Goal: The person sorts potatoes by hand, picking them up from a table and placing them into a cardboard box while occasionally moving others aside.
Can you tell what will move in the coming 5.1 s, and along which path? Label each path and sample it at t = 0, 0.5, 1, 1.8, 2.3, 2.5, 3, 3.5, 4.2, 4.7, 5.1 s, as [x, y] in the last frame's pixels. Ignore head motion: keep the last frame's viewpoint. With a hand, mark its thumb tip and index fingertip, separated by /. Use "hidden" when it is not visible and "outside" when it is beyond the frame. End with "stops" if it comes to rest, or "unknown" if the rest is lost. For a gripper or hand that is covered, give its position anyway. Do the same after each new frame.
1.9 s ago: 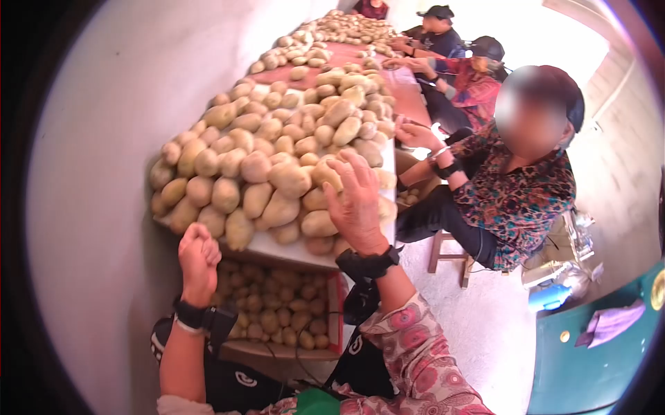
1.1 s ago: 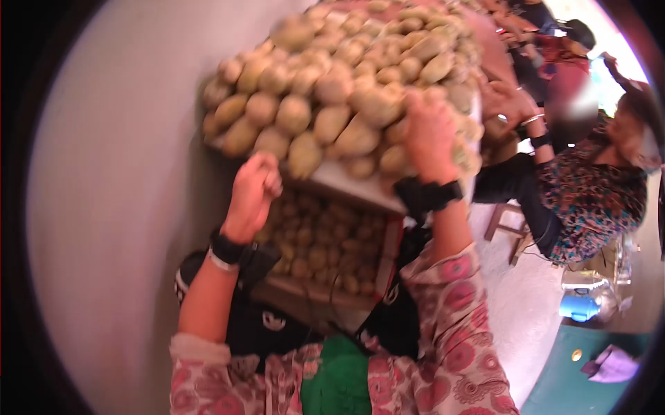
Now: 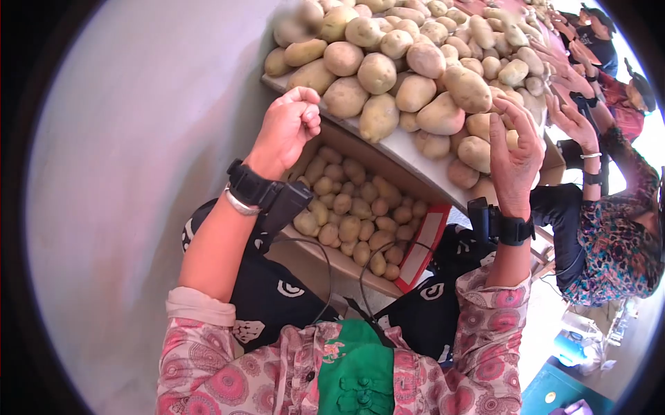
oval yellow potato: hidden [527, 153] [522, 149] [371, 248] hidden hidden hidden hidden hidden hidden hidden
large oblong potato: [468, 89] [468, 89] [468, 89] [468, 89] [468, 89] [468, 89] [468, 89] [468, 89] [468, 89] [463, 88] [522, 112]
left hand: [314, 108]/[316, 97] [302, 102]/[301, 89] [317, 100]/[316, 90] [303, 98]/[305, 86] [295, 95]/[296, 83] [301, 96]/[300, 88] [310, 110]/[308, 99] [314, 104]/[313, 94] [351, 132]/[364, 96] [377, 150]/[391, 104] [374, 151]/[388, 117]
right hand: [494, 115]/[496, 100] [555, 151]/[565, 138] [512, 162]/[532, 136] [374, 265]/[360, 231] [375, 196]/[377, 157] [389, 184]/[384, 158] [490, 125]/[509, 93] [470, 115]/[484, 79] [462, 109]/[488, 79] [461, 104]/[485, 74] [551, 122]/[537, 91]

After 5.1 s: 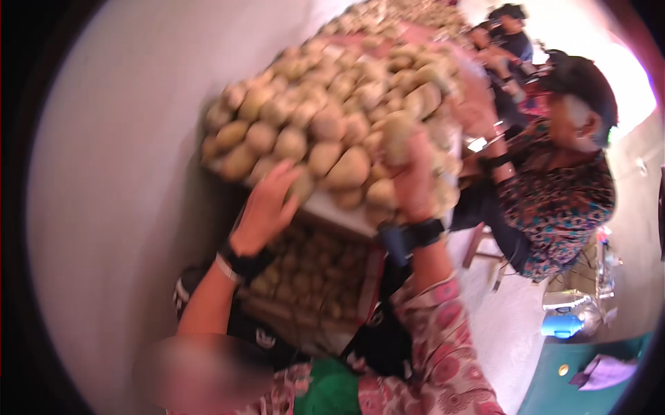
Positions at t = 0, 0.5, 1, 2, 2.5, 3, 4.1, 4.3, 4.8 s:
large oblong potato: [398, 138] [345, 234] hidden hidden hidden hidden hidden hidden hidden
round tan potato: [419, 198] [419, 198] [419, 198] [422, 207] [454, 211] [366, 276] hidden hidden hidden
oblong yellow potato: [422, 152] [422, 152] [422, 152] [422, 152] [422, 152] [422, 152] [422, 152] [420, 152] [455, 152]
left hand: [292, 197]/[296, 171] [262, 198]/[265, 179] [269, 199]/[270, 179] [225, 228]/[223, 234] [55, 269]/[56, 257] [178, 242]/[178, 238] [255, 202]/[256, 195] [254, 199]/[255, 191] [251, 197]/[252, 190]
right hand: [411, 137]/[402, 118] [337, 231]/[319, 215] [301, 280]/[292, 270] [431, 222]/[431, 197] [455, 232]/[451, 210] [377, 265]/[362, 269] [426, 169]/[435, 142] [420, 163]/[422, 137] [441, 149]/[450, 136]

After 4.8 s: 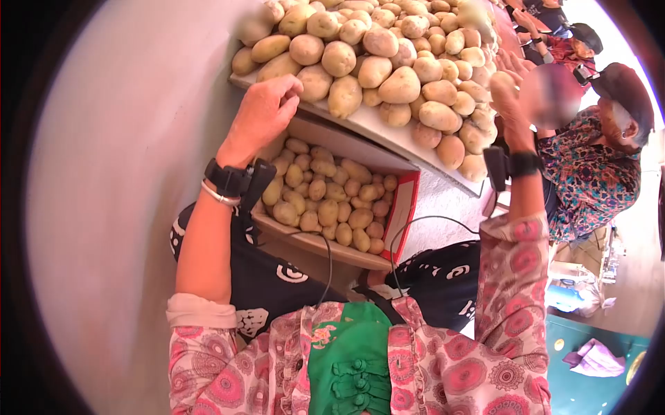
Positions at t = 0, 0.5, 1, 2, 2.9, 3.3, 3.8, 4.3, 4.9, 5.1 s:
oblong yellow potato: [503, 88] [403, 211] hidden hidden hidden hidden hidden hidden hidden hidden
pale oval potato: [439, 116] [439, 116] [439, 116] [439, 116] [456, 117] [386, 224] [328, 193] hidden hidden hidden
left hand: [296, 96]/[296, 89] [290, 97]/[293, 88] [287, 91]/[287, 83] [248, 81]/[262, 61] [253, 71]/[267, 63] [256, 74]/[269, 68] [238, 76]/[252, 70] [237, 73]/[251, 68] [244, 76]/[256, 70] [247, 77]/[258, 71]
right hand: [495, 80]/[501, 71] [413, 193]/[398, 188] [399, 193]/[403, 182] [482, 164]/[496, 154] [447, 119]/[465, 104] [399, 199]/[385, 200] [339, 181]/[328, 177] [373, 91]/[376, 71] [377, 55]/[380, 23] [370, 57]/[373, 35]

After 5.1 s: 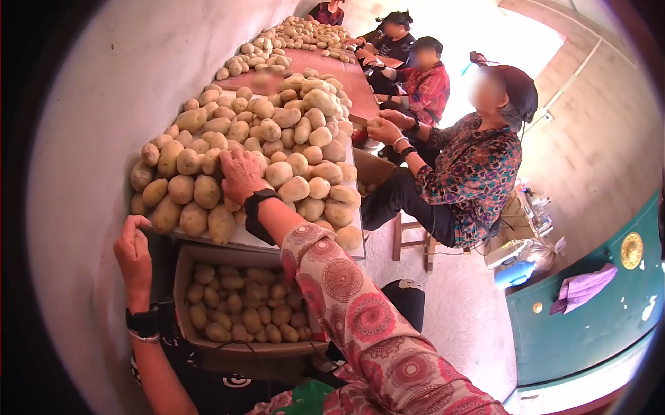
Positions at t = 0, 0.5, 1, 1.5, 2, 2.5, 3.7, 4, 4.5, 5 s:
round pinkish potato: [235, 164] [250, 180] [282, 326] hidden hidden hidden hidden hidden hidden hidden
left hand: [137, 233]/[143, 226] [134, 232]/[139, 223] [140, 238]/[148, 231] [135, 239]/[142, 230] [307, 322]/[307, 306] [357, 332]/[351, 328] [355, 368]/[359, 351] [345, 354]/[347, 344] [358, 330]/[348, 321] [382, 353]/[375, 357]
right hand: [227, 178]/[224, 157] [251, 176]/[248, 156] [275, 311]/[272, 316] [233, 298]/[235, 291] [222, 289]/[221, 290] [257, 294]/[260, 294] [277, 267]/[280, 263] [269, 261]/[269, 261] [268, 295]/[266, 289] [267, 299]/[271, 299]

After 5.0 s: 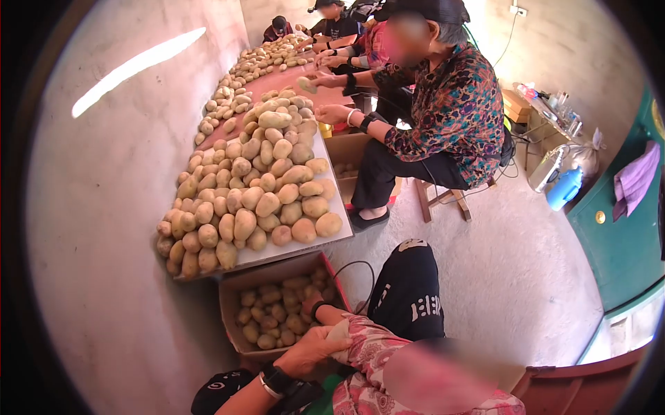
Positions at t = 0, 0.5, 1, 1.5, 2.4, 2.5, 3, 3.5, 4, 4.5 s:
left hand: [353, 339]/[353, 343] [346, 341]/[352, 330] [331, 339]/[329, 316] [337, 307]/[342, 298] [370, 354]/[340, 350] [364, 354]/[337, 349] [349, 333]/[354, 322] [273, 328]/[275, 318] [166, 285]/[166, 283] [158, 284]/[159, 282]
right hand: [302, 308]/[307, 306] [292, 288]/[292, 284] [309, 258]/[309, 256] [315, 275]/[317, 273] [302, 284]/[301, 282] [299, 281]/[299, 279] unknown

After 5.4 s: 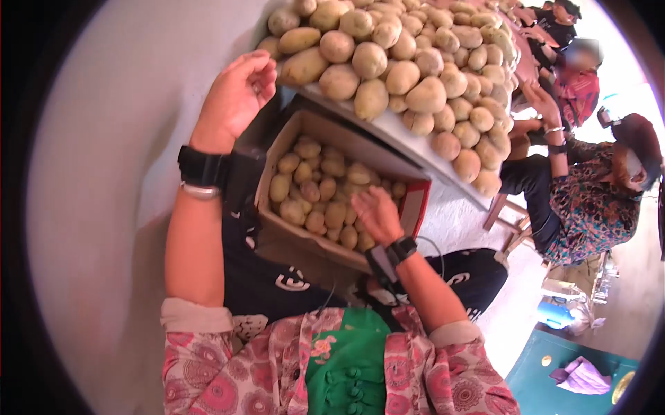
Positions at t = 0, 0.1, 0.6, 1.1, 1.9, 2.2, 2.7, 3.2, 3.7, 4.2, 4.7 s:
small pale yellow potato: [356, 24] [356, 24] [356, 24] [354, 19] [384, 161] [378, 185] [326, 196] [298, 183] hidden hidden hidden
large pear-shaped potato: [426, 95] [426, 95] [426, 95] [426, 95] [426, 95] [426, 95] [426, 95] [426, 95] [426, 95] [422, 97] [408, 164]
left hand: [258, 57]/[261, 54] [255, 58]/[257, 54] [252, 55]/[253, 50] [241, 51]/[243, 48] [243, 52]/[241, 53] [214, 53]/[214, 52] [220, 60]/[221, 58] [224, 61]/[227, 55] [229, 57]/[233, 53] [222, 60]/[227, 54] [234, 58]/[239, 53]
right hand: [373, 186]/[370, 183] [370, 193]/[366, 188] [388, 124]/[381, 112] [340, 26]/[357, 8] [377, 167]/[372, 150] [368, 191]/[369, 177] [316, 199]/[321, 186] [293, 198]/[292, 177] [445, 100]/[453, 74] [431, 110]/[418, 82] [431, 155]/[401, 143]

